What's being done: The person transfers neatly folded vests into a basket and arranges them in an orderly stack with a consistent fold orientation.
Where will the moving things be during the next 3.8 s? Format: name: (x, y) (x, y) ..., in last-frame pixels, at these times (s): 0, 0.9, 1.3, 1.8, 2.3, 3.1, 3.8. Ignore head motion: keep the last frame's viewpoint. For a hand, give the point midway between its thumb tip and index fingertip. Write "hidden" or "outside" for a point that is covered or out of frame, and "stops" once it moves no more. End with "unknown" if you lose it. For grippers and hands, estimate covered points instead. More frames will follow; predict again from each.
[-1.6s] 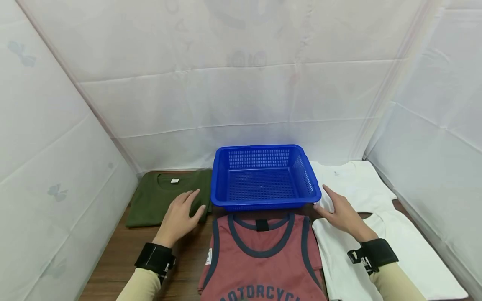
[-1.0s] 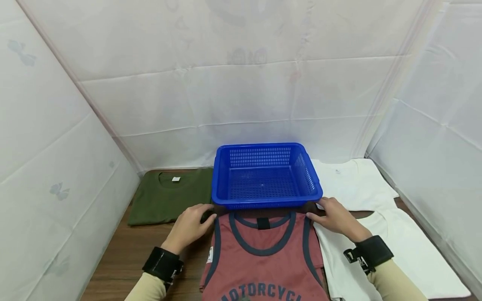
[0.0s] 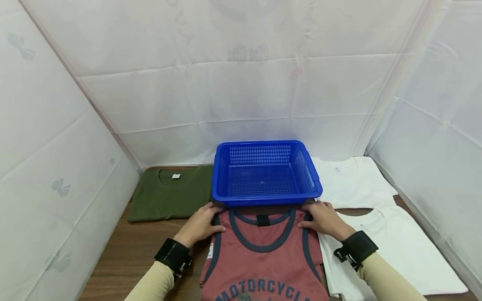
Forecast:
red tank top with gray trim: (263, 260) (264, 257) (264, 258) (262, 257) (263, 252) (262, 247) (261, 223)
left hand: (219, 221) (214, 223) (211, 221) (206, 216) (208, 217) (209, 222) (202, 201)
right hand: (293, 219) (297, 218) (299, 216) (301, 215) (304, 208) (303, 210) (312, 187)

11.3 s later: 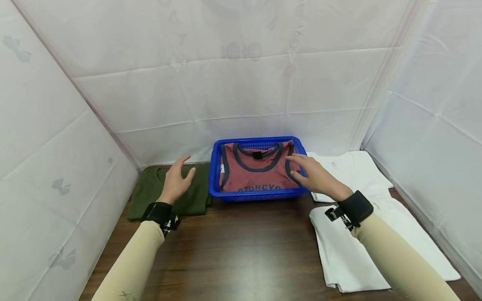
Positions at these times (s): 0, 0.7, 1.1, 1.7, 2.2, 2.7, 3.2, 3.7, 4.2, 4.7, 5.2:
folded olive green shirt: (170, 192) (170, 192) (170, 190) (170, 191) (170, 195) (168, 204) (167, 212) (166, 221) (167, 233) (169, 238) (168, 239)
left hand: (186, 162) (179, 178) (179, 185) (179, 190) (178, 194) (178, 203) (177, 213) (177, 222) (179, 232) (176, 231) (143, 213)
right hand: (283, 165) (294, 174) (295, 176) (296, 177) (296, 178) (297, 176) (297, 176) (298, 178) (302, 181) (308, 186) (315, 189)

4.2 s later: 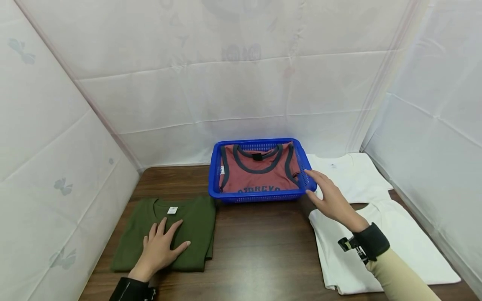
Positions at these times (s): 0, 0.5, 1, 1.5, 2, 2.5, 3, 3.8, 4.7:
folded olive green shirt: (167, 233) (169, 238) (168, 239) (169, 238) (177, 240) (189, 243) (206, 246) (228, 246) (249, 243)
left hand: (179, 233) (175, 231) (143, 213) (145, 219) (151, 221) (164, 222) (177, 225) (196, 227) (212, 223)
right hand: (301, 182) (307, 187) (314, 190) (307, 203) (305, 205) (302, 211) (301, 214) (289, 224) (281, 227)

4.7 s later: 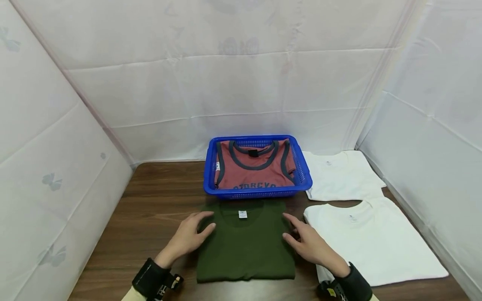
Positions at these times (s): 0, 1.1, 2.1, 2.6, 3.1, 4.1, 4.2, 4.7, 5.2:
folded olive green shirt: (245, 240) (252, 239) (252, 240) (252, 242) (253, 241) (256, 238) (256, 238) (257, 237) (258, 233)
left hand: (207, 220) (204, 215) (209, 219) (213, 218) (216, 223) (215, 229) stops
right hand: (277, 224) (277, 218) (277, 212) (273, 217) (277, 221) (282, 221) (282, 221) (285, 219) (288, 215)

